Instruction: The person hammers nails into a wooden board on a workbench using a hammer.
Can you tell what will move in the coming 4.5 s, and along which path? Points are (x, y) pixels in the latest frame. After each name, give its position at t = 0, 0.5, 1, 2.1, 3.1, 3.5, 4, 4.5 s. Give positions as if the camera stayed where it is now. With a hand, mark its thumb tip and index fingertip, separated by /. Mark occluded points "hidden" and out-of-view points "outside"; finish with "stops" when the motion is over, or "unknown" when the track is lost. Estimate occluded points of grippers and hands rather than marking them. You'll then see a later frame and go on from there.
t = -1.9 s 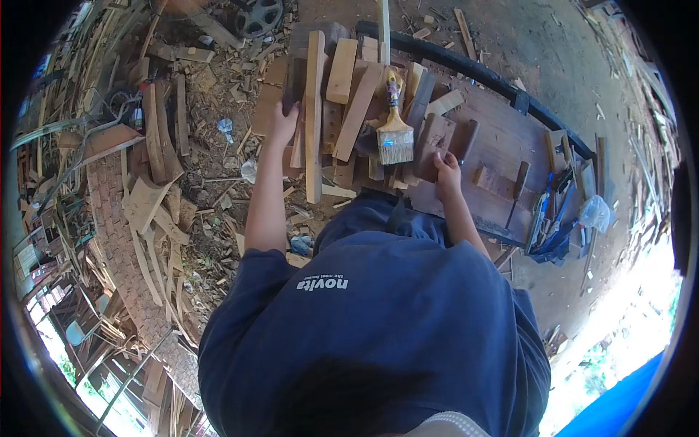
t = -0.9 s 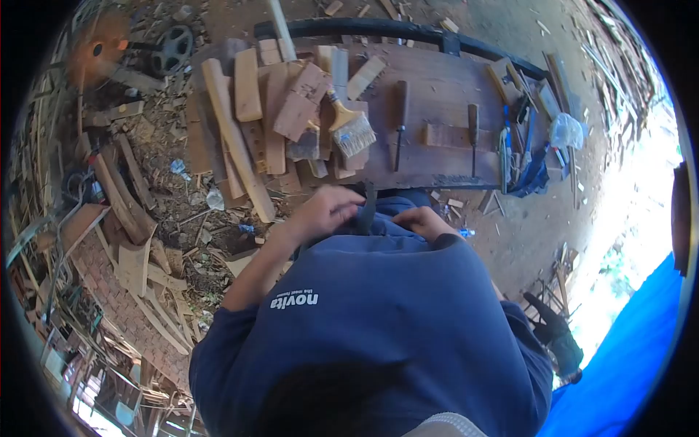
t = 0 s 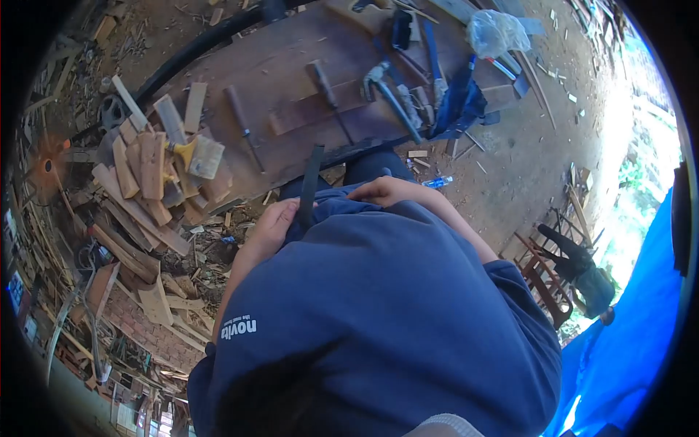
claw hammer with blue handle: (391, 98) (391, 97) (389, 96) (389, 96) (431, 92) (413, 93) (400, 104) (395, 103)
chisel with dark wooden handle: (329, 95) (329, 95) (329, 95) (319, 85) (212, 110) hidden hidden hidden
chisel with reddish wooden handle: (242, 123) (242, 123) (242, 123) (242, 123) (242, 123) (237, 124) (242, 148) (242, 148)
left hand: (295, 202)/(311, 203) (354, 182)/(352, 178) (355, 177)/(350, 169) (339, 88)/(326, 87) (226, 107)/(208, 109) (246, 119)/(222, 103) (371, 100)/(367, 94) (363, 98)/(359, 97)
right hand: (369, 204)/(349, 197) (415, 104)/(446, 86) (447, 89)/(464, 76) (420, 89)/(430, 70) (436, 110)/(437, 118) (419, 113)/(421, 116) (404, 121)/(410, 115) (401, 122)/(406, 114)

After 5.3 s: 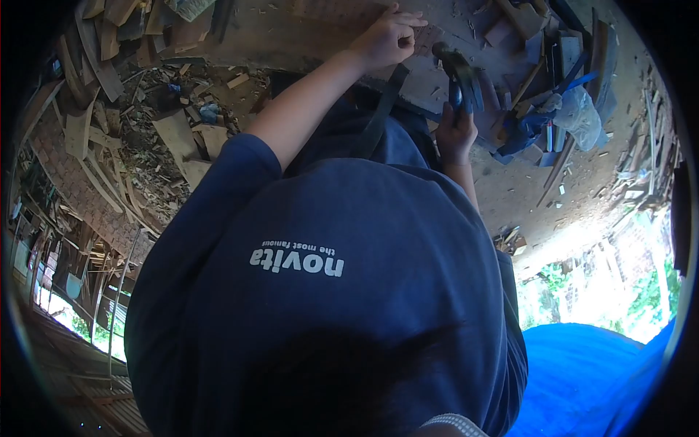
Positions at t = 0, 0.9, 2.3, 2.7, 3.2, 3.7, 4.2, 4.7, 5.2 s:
claw hammer with blue handle: (458, 85) (468, 103) (469, 104) (469, 102) (471, 103) (470, 103) (470, 104) (476, 82) (447, 71)
left hand: (414, 43)/(409, 45) (518, 2)/outside outside (434, 35)/(434, 31) (429, 31)/(433, 28) (434, 30)/(432, 25) (434, 33)/(434, 29) (430, 35)/(433, 34) (425, 31)/(430, 29)
right hand: (443, 103)/(454, 96) (458, 117)/(464, 115) (458, 118)/(463, 117) (460, 118)/(464, 119) (460, 117)/(465, 119) (461, 118)/(466, 118) (460, 117)/(465, 117) (459, 105)/(469, 98) (440, 94)/(451, 88)

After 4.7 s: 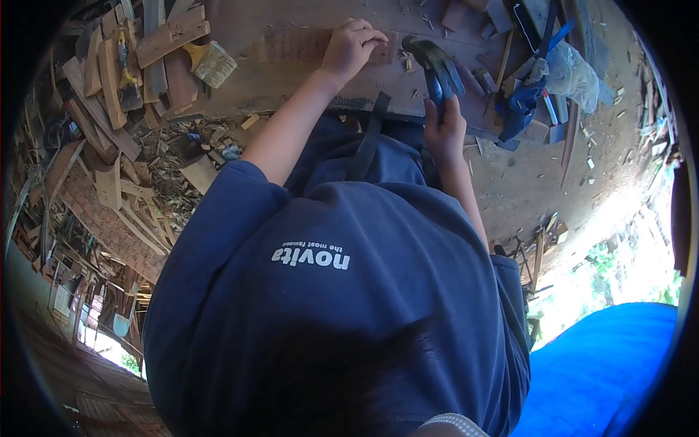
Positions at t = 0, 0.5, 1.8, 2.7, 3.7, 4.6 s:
claw hammer with blue handle: (435, 74) (408, 73) (432, 61) (421, 65) (413, 73) (403, 73)
left hand: (382, 43)/(384, 41) (375, 40)/(378, 37) (357, 32)/(355, 30) (361, 31)/(356, 28) (341, 22)/(332, 22) (339, 19)/(340, 10)
right hand: (426, 103)/(435, 93) (405, 97)/(414, 88) (412, 90)/(425, 77) (406, 90)/(416, 75) (405, 93)/(411, 93) (410, 86)/(416, 88)

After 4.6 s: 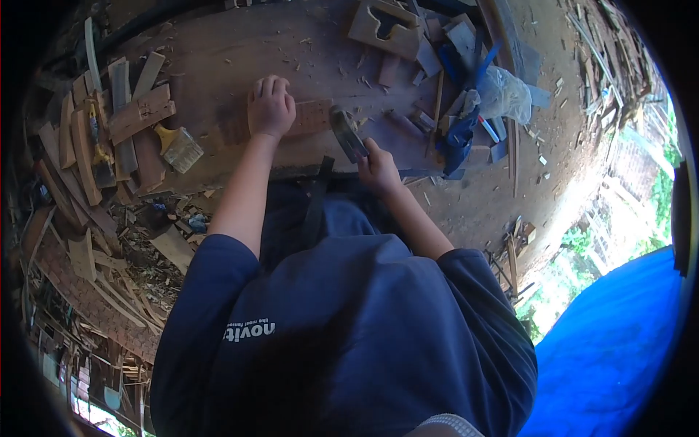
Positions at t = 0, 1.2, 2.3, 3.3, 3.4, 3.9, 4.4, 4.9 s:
claw hammer with blue handle: (348, 135) (374, 135) stops
curved reddish wooden board: (275, 121) (288, 115) (290, 114) (290, 115) (290, 115) (288, 114) stops
clear plastic bag: (505, 95) (489, 105) (484, 112) (493, 117) stops
small brown wooden block: hidden (439, 183) (439, 183) (439, 183) (439, 183) (435, 180) (446, 199) (398, 126)
flat grey wooden slat: hidden hidden (527, 87) (472, 113) stops
right hand: (355, 150)/(360, 150) (512, 94)/(519, 103) (525, 111)/(526, 120) (495, 136)/(507, 145) (497, 135)/(506, 138) (426, 177)/(455, 166) (458, 216)/(464, 196) (398, 139)/(415, 126)

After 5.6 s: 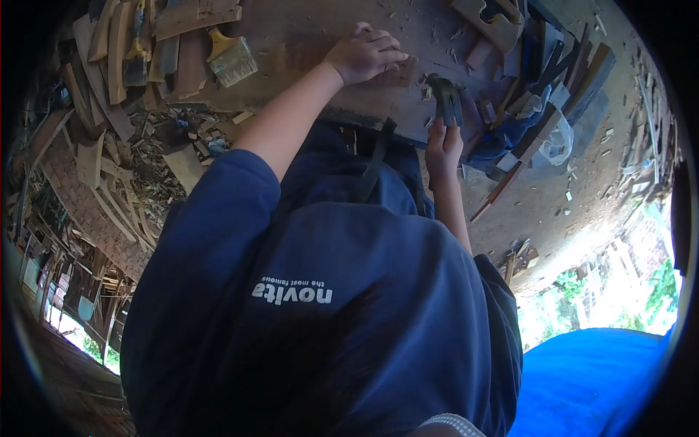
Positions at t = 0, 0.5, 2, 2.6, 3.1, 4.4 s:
claw hammer with blue handle: (447, 105) (428, 95) (431, 98) (434, 97) (430, 96) (432, 110)
left hand: (395, 68)/(402, 61) (398, 68)/(398, 55) (400, 68)/(395, 52) (399, 65)/(394, 54) (399, 67)/(394, 55) (408, 80)/(409, 40)
right hand: (437, 119)/(437, 119) (419, 113)/(421, 107) (417, 113)/(420, 104) (416, 111)/(419, 103) (415, 109)/(416, 105) (427, 126)/(432, 116)

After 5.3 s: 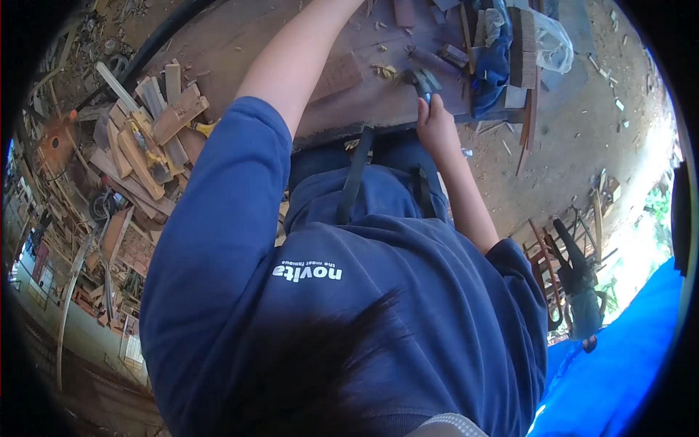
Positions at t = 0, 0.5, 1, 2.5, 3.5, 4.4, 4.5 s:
curved reddish wooden board: (322, 81) (322, 81) hidden (298, 97) stops

